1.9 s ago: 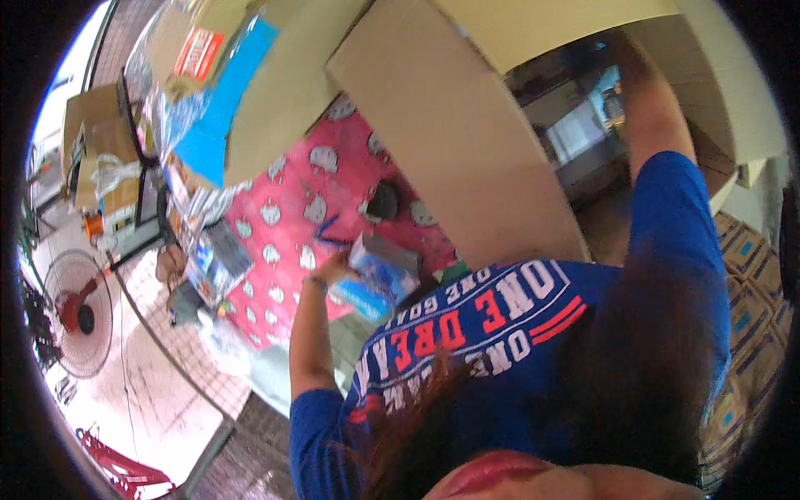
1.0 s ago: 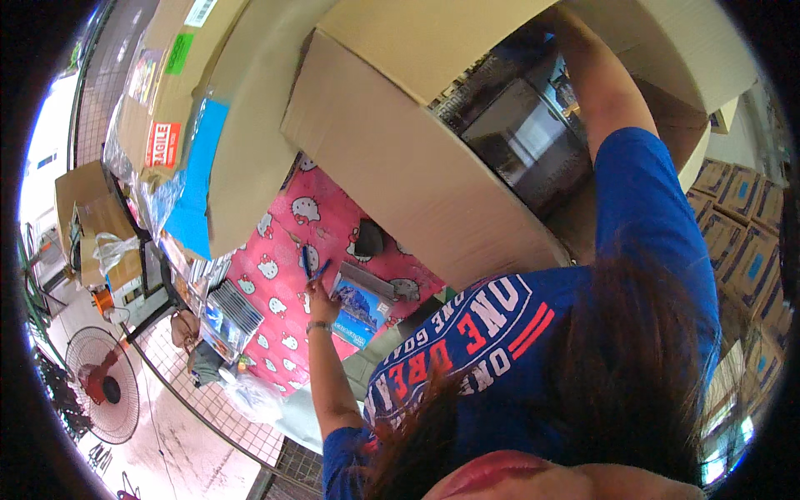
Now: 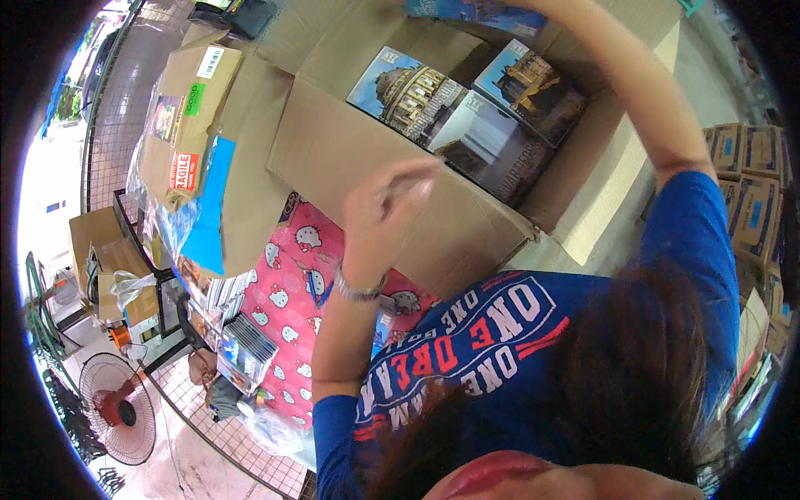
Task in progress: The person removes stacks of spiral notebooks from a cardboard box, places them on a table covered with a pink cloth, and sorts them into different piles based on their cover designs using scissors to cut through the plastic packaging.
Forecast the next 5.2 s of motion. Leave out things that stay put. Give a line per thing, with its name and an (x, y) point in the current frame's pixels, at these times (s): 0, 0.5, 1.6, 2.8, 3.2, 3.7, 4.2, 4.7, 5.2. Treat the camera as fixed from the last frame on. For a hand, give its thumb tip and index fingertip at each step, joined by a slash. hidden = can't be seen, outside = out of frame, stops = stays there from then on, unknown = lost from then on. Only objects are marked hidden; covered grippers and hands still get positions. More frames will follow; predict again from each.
stack of blue-cover notebooks: (475, 10) (263, 184) (351, 320) (329, 336) stops
stack of castle-cover notebooks: (530, 90) hidden (538, 93) (566, 69) (440, 192) (330, 315) (315, 333) (335, 290) (334, 277)
thin bundle of castle-cover notebooks: hidden hidden hidden hidden hidden hidden hidden (340, 259) (321, 196)
left hand: (421, 187)/(430, 165) (274, 262)/(220, 206) (343, 341)/(352, 331) (403, 224)/(408, 199) (390, 175)/(397, 125) (312, 300)/(333, 261) (314, 304)/(339, 253) (307, 301)/(327, 257) (300, 298)/(311, 261)
right hand: outside (300, 204)/(285, 106) (536, 82)/(540, 83) (564, 54)/(569, 30) (446, 104)/(450, 79) (345, 287)/(346, 288) (333, 323)/(326, 294) (333, 265)/(325, 268) (339, 193)/(357, 169)

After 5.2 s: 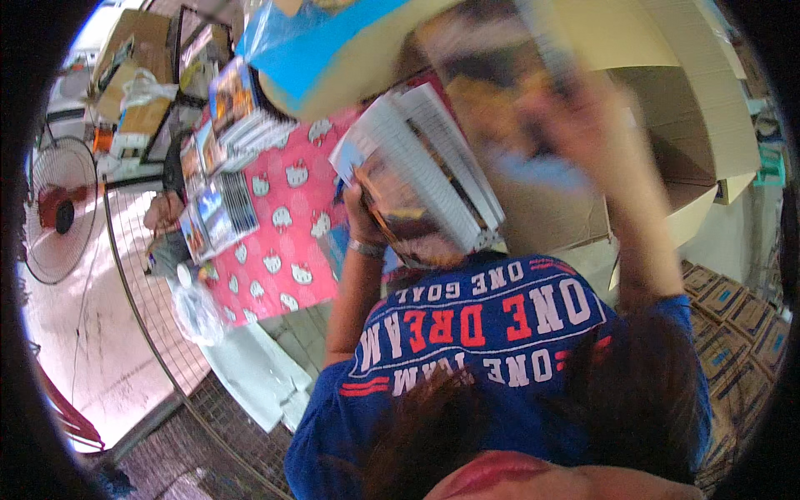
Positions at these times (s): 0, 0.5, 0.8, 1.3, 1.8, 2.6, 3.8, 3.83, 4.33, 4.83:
stack of castle-cover notebooks: (412, 181) (358, 255) (366, 252) (373, 253) (364, 255) stops
thin bundle of castle-cover notebooks: (500, 94) (671, 137) (627, 141) (612, 150) hidden hidden hidden hidden hidden hidden
thick stack of castle-cover notebooks: hidden hidden hidden hidden (621, 155) (629, 161) (217, 351) (212, 339) (210, 165) (197, 177)
left hand: (354, 187)/(376, 162) (346, 245)/(348, 218) (352, 244)/(358, 221) (349, 246)/(341, 213) (315, 289)/(284, 279) (275, 269)/(261, 260) (279, 237)/(210, 211) (267, 232)/(200, 209) (149, 252)/(115, 256) (198, 238)/(157, 236)
right hand: (530, 101)/(542, 97) (682, 122)/(680, 103) (645, 130)/(646, 119) (619, 129)/(622, 121) (625, 137)/(629, 133) (626, 144)/(633, 142) (394, 298)/(385, 263) (400, 283)/(395, 245) (633, 114)/(634, 118) (614, 121)/(611, 111)

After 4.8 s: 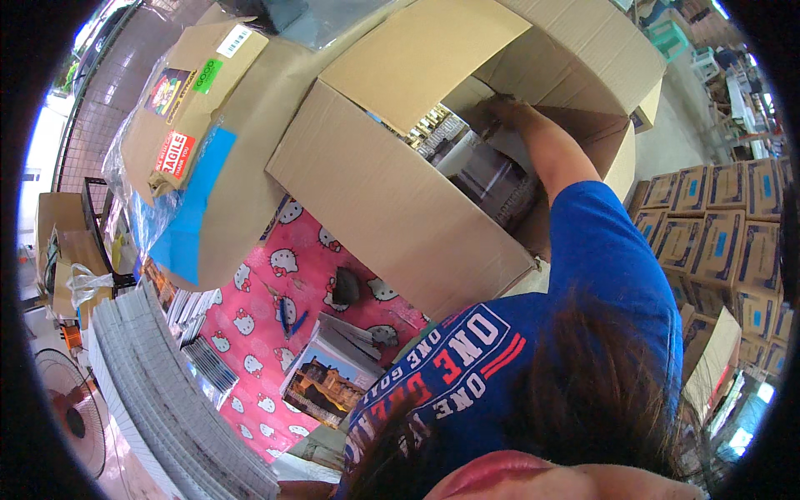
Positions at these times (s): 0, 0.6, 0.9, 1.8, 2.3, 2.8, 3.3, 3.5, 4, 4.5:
thick stack of castle-cover notebooks: (169, 400) (275, 391) (392, 487) outside (307, 409) (306, 408) (311, 376) (312, 386) (336, 438) (336, 438)
castle-cover notebook: hidden hidden hidden hidden hidden hidden (305, 347) (306, 357) (280, 391) (278, 403)
left hand: (196, 443)/(169, 451) (282, 448)/(252, 452) (353, 444)/(333, 460) (294, 485)/(262, 496) (298, 383)/(257, 392) (284, 396)/(250, 387) (285, 384)/(281, 360) (283, 389)/(283, 370) (272, 415)/(245, 406) (296, 419)/(272, 433)
right hand: (497, 117)/(491, 108) (483, 152)/(469, 100) (366, 470)/(357, 460) (314, 455)/(262, 434) (322, 379)/(296, 353) (302, 372)/(293, 334) (313, 347)/(330, 316) (319, 355)/(328, 322) (305, 388)/(292, 371) (316, 370)/(295, 356)

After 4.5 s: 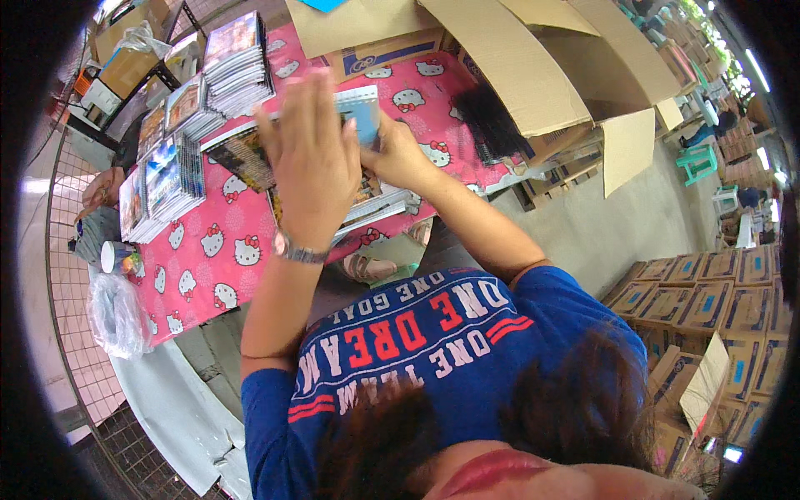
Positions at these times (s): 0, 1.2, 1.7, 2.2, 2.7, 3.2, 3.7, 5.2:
castle-cover notebook: (294, 137) (289, 153) (290, 152) (287, 152) (291, 151) (290, 157) (289, 156) (318, 146)
dark green rubber pad: (401, 137) (401, 137) (401, 137) (401, 137) (401, 137) (401, 137) (401, 137) (427, 112)
black spiral binding coil: hidden hidden hidden hidden (434, 93) (399, 110) (399, 112) (444, 187)
left hand: (332, 121)/(311, 79) (344, 130)/(335, 115) (347, 130)/(340, 111) (346, 129)/(338, 111) (350, 127)/(342, 108) (348, 130)/(341, 113) (350, 133)/(359, 101) (373, 161)/(344, 134)
right hand: (356, 153)/(353, 115) (462, 93)/(465, 87) (468, 82)/(470, 76) (464, 81)/(466, 74) (416, 92)/(406, 73) (382, 119)/(373, 101) (389, 128)/(373, 91) (430, 128)/(382, 118)

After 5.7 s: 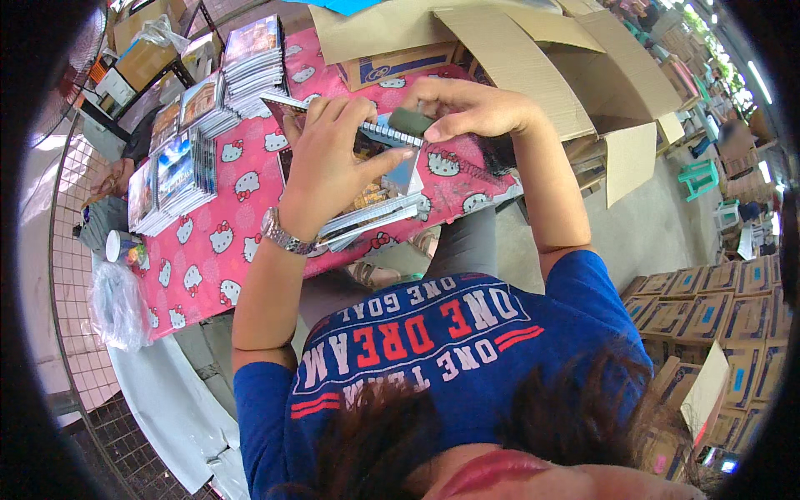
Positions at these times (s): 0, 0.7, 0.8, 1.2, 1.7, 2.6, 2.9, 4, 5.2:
castle-cover notebook: (344, 147) (347, 152) (349, 153) (351, 151) (361, 150) (322, 126) (311, 131) (169, 280) (327, 133)
dark green rubber pad: (410, 124) (379, 98) (396, 100) (402, 92) (352, 101) (428, 117) (441, 138) stops
blue-handled cutters: hidden hidden hidden hidden hidden hidden hidden (334, 132) (319, 202)
black spiral binding coil: (431, 152) (431, 142) (417, 141) (424, 140) (395, 124) (308, 89) (290, 99) (145, 283) (320, 106)
left hand: (400, 161)/(369, 124) (358, 148)/(334, 117) (361, 147)/(337, 117) (359, 141)/(332, 111) (344, 134)/(319, 103) (257, 132)/(253, 123) (234, 149)/(235, 143) (142, 325)/(136, 327) (293, 181)/(280, 161)
right hand: (462, 123)/(407, 107) (399, 116)/(365, 101) (402, 109)/(364, 98) (414, 92)/(369, 92) (373, 93)/(336, 84) (415, 117)/(425, 110) (379, 157)/(377, 134) (352, 153)/(331, 159) (360, 218)/(330, 169)

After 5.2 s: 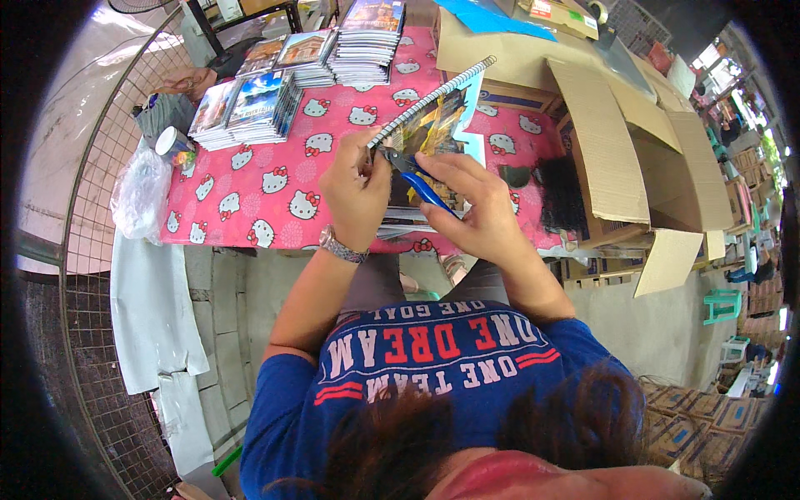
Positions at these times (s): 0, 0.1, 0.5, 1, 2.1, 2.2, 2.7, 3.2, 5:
castle-cover notebook: (431, 125) (434, 126) (324, 126) (299, 201) (318, 184) stops
castle-cover notebook: (419, 177) (419, 177) (419, 177) (419, 177) (422, 147) (402, 154) (408, 143) (411, 145) (419, 146)
blue-handled cutters: (415, 179) (419, 179) (523, 171) (490, 225) stops
black spiral binding coil: (430, 99) (434, 102) (281, 109) (272, 200) (293, 183) stops
black spiral binding coil: hidden hidden hidden (542, 181) hidden hidden (511, 146) (513, 152) (488, 161)
left hand: (379, 154)/(377, 130) (381, 152)/(379, 132) (267, 156)/(258, 151) (275, 228)/(266, 227) (454, 132)/(462, 120) (467, 141)/(476, 128) (474, 146)/(481, 132) (474, 147)/(492, 129) (471, 164)/(472, 142)
right hand: (430, 211)/(423, 158) (435, 209)/(418, 169) (509, 183)/(520, 154) (534, 187)/(542, 183) (530, 164)/(531, 136) (509, 167)/(511, 139) (516, 155)/(505, 131) (514, 156)/(509, 132) (510, 148)/(519, 147)

